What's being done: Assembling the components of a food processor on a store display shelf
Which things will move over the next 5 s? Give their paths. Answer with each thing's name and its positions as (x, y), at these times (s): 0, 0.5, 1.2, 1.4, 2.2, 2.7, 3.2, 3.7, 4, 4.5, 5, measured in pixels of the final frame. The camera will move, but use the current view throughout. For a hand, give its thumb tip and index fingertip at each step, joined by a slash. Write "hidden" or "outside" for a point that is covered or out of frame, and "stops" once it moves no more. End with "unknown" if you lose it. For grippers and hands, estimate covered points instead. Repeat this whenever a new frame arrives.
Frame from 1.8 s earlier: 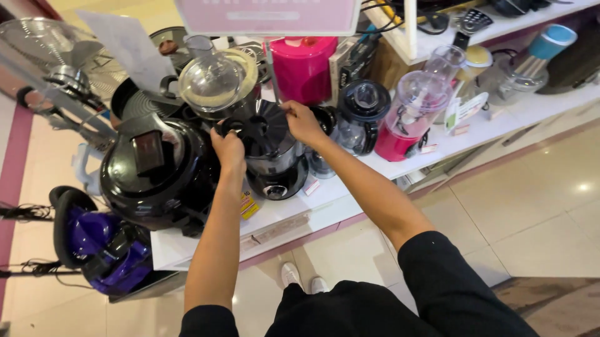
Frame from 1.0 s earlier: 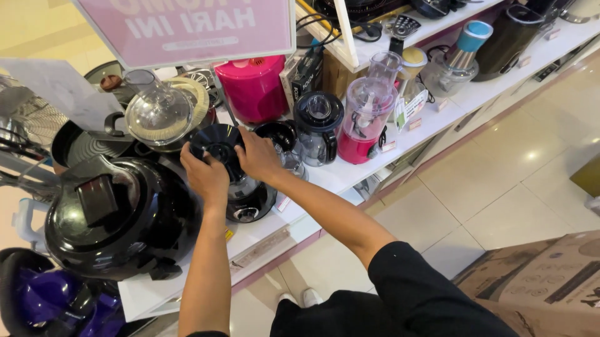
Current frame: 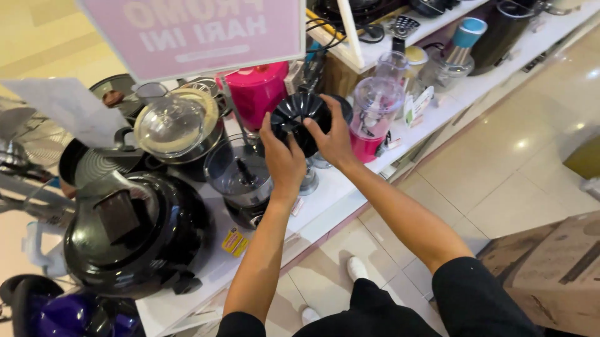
black finned plastic disc: (301, 120) (435, 29) outside outside outside outside outside outside outside stops
left hand: (286, 133)/(265, 112) (416, 27)/(407, 7) outside outside outside outside outside outside outside outside outside
right hand: (307, 118)/(322, 93) outside/(467, 18) outside (452, 0)/outside outside outside outside outside outside outside outside

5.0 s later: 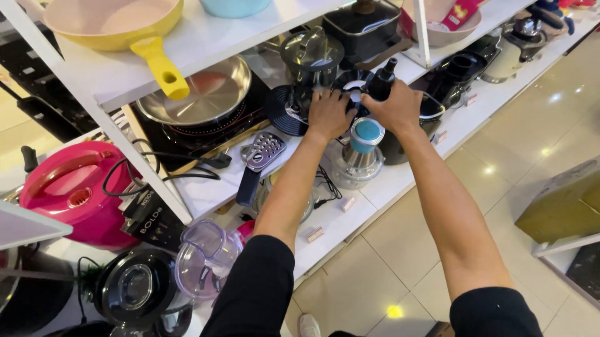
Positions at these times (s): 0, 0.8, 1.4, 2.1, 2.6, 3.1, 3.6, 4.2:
black blade spindle attachment: (381, 82) (371, 80) (211, 150) outside outside outside outside outside
left hand: (354, 104)/(347, 93) (345, 124)/(339, 99) (173, 149)/(187, 141) outside outside outside outside outside
right hand: (366, 94)/(384, 93) (353, 96)/(374, 96) (200, 170)/(214, 148) outside outside outside outside outside

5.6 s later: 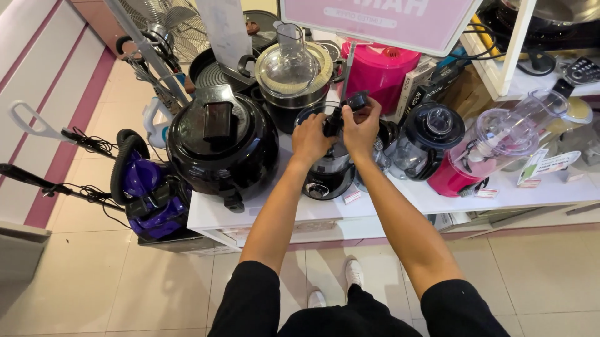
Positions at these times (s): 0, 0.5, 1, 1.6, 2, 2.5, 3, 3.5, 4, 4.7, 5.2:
black blade spindle attachment: (343, 114) (337, 116) (337, 114) (341, 112) (340, 114) (329, 123) (327, 132) stops
left hand: (335, 140)/(326, 119) (327, 141)/(320, 126) (329, 137)/(321, 123) (331, 143)/(321, 133) (327, 143)/(320, 138) (293, 110)/(292, 103) (322, 142)/(323, 124) (318, 145)/(317, 139) (312, 146)/(313, 147) (321, 146)/(317, 137) (322, 142)/(319, 131)
right hand: (346, 107)/(366, 100) (333, 111)/(355, 99) (332, 112)/(353, 100) (337, 112)/(359, 98) (338, 111)/(358, 96) (322, 134)/(328, 108) (324, 144)/(332, 125) (331, 144)/(334, 131) (331, 144)/(338, 140) (328, 145)/(337, 138) (334, 140)/(332, 124)

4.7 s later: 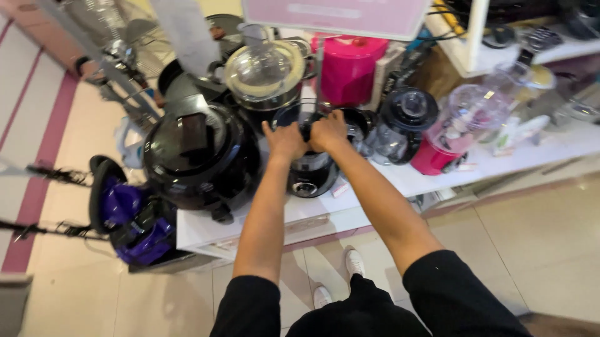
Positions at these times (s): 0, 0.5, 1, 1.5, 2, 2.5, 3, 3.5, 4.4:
left hand: (303, 144)/(297, 135) (304, 139)/(299, 129) (303, 131)/(301, 130) (300, 133)/(300, 127) (301, 130)/(300, 126) (303, 126)/(300, 125) (306, 131)/(302, 124) (296, 138)/(296, 114) (304, 127)/(301, 118)
right hand: (310, 141)/(318, 133) (315, 136)/(310, 120) (304, 127)/(308, 124) (302, 127)/(308, 122) (303, 126)/(308, 122) (303, 124)/(310, 117) (307, 126)/(311, 119) (305, 139)/(311, 129) (309, 130)/(312, 117)

